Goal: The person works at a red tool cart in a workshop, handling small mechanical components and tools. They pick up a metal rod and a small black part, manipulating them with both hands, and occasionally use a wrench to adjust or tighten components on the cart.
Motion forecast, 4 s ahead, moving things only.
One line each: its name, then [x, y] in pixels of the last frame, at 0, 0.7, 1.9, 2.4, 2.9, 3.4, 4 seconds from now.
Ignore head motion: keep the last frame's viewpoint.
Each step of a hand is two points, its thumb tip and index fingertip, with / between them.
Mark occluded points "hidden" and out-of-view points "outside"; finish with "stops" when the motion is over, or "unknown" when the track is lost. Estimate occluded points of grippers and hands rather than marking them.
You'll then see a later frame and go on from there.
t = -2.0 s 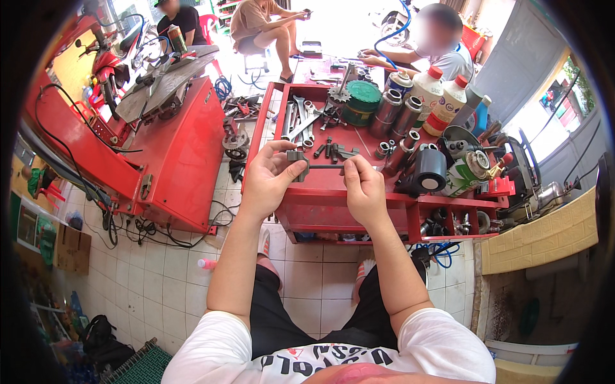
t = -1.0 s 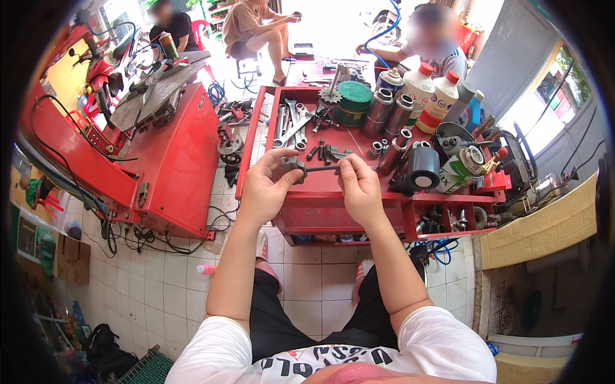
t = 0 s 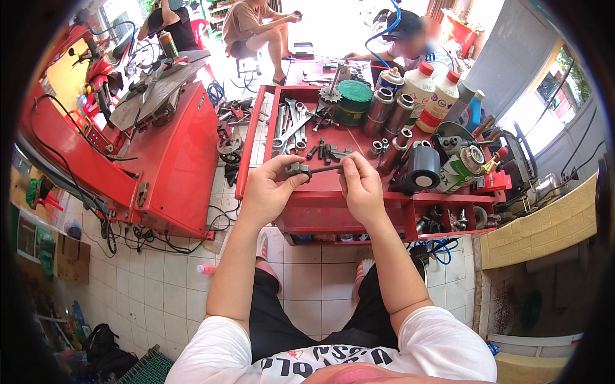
grey metal tool block with rod handle: [301, 171] [306, 174] [259, 123] [268, 114] [287, 113] [283, 111] [285, 121]
thick black threaded bolt: hidden hidden hidden hidden [323, 116] [303, 128] [303, 127]
left hand: [307, 176]/[303, 160] [308, 178]/[306, 160] [262, 120]/[258, 112] [276, 116]/[271, 104] [286, 118]/[284, 100] [281, 113]/[275, 96] [294, 132]/[287, 106]
right hand: [346, 160]/[342, 173] [339, 164]/[337, 170] [320, 131]/[326, 129] [322, 145]/[332, 140] [322, 123]/[328, 116] [308, 134]/[309, 125] [309, 130]/[308, 124]

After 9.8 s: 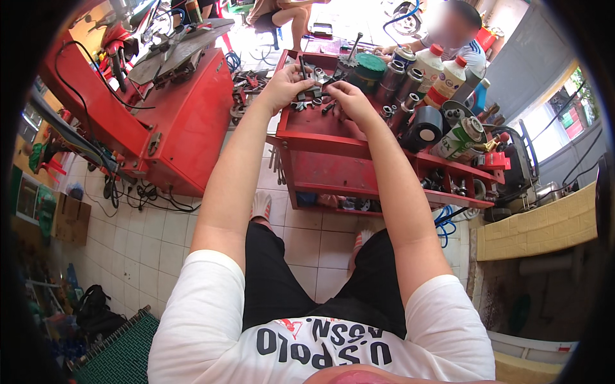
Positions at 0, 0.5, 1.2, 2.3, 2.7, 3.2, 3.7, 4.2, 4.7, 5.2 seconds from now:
grey metal tool block with rod handle: [308, 83] [308, 86] [307, 84] [314, 87] [317, 91] [325, 88] [318, 81] stops
thick black threaded bolt: [323, 90] [324, 92] [322, 93] [327, 93] [329, 95] [337, 84] [332, 80] stops
left hand: [314, 79]/[312, 71] [314, 82]/[312, 74] [315, 82]/[313, 72] [315, 84]/[319, 72] [317, 86]/[323, 75] [324, 92]/[324, 82] [318, 85]/[318, 80] [319, 88]/[317, 82] [324, 91]/[321, 80] [322, 89]/[322, 75]
right hand: [328, 87]/[325, 95] [326, 88]/[325, 96] [328, 89]/[325, 97] [329, 90]/[327, 105] [329, 94]/[329, 111] [342, 78]/[337, 95] [339, 72]/[334, 85] [339, 75]/[334, 84] [339, 77]/[333, 89] [338, 80]/[332, 89]

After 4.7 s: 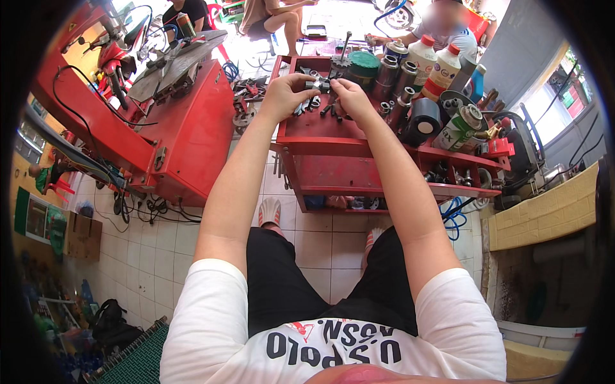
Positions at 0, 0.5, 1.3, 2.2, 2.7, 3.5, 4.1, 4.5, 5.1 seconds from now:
grey metal tool block with rod handle: [314, 85] [314, 85] [316, 89] [310, 83] [308, 78] [301, 77] [304, 86] stops
thick black threaded bolt: [326, 86] [325, 86] [326, 93] [320, 86] [311, 76] [307, 74] [311, 83] [314, 81] [318, 83]
slim black bolt: hidden hidden hidden [324, 112] [324, 112] [324, 106] [331, 81] stops
left hand: [319, 94]/[315, 83] [316, 92]/[315, 78] [319, 95]/[320, 81] [312, 85]/[310, 71] [321, 91]/[313, 64] [312, 88]/[304, 69] [310, 96]/[308, 76] stops
right hand: [332, 78]/[328, 91] [332, 81]/[327, 91] [331, 87]/[330, 104] [324, 90]/[324, 92] [320, 97]/[324, 92] [322, 117]/[325, 105] [335, 79]/[339, 76] [329, 82]/[328, 78] [332, 83]/[331, 80]

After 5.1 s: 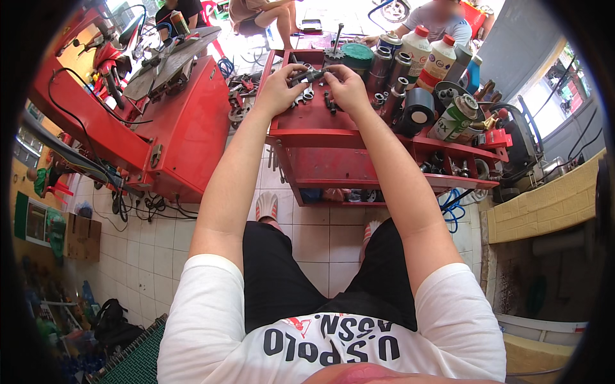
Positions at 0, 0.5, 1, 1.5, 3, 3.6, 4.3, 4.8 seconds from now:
right hand: [325, 75]/[325, 72] [325, 76]/[324, 90] [324, 72]/[323, 92] [322, 73]/[318, 88] [322, 74]/[319, 87] [324, 74]/[320, 88] [324, 72]/[320, 87] [322, 80]/[323, 94]

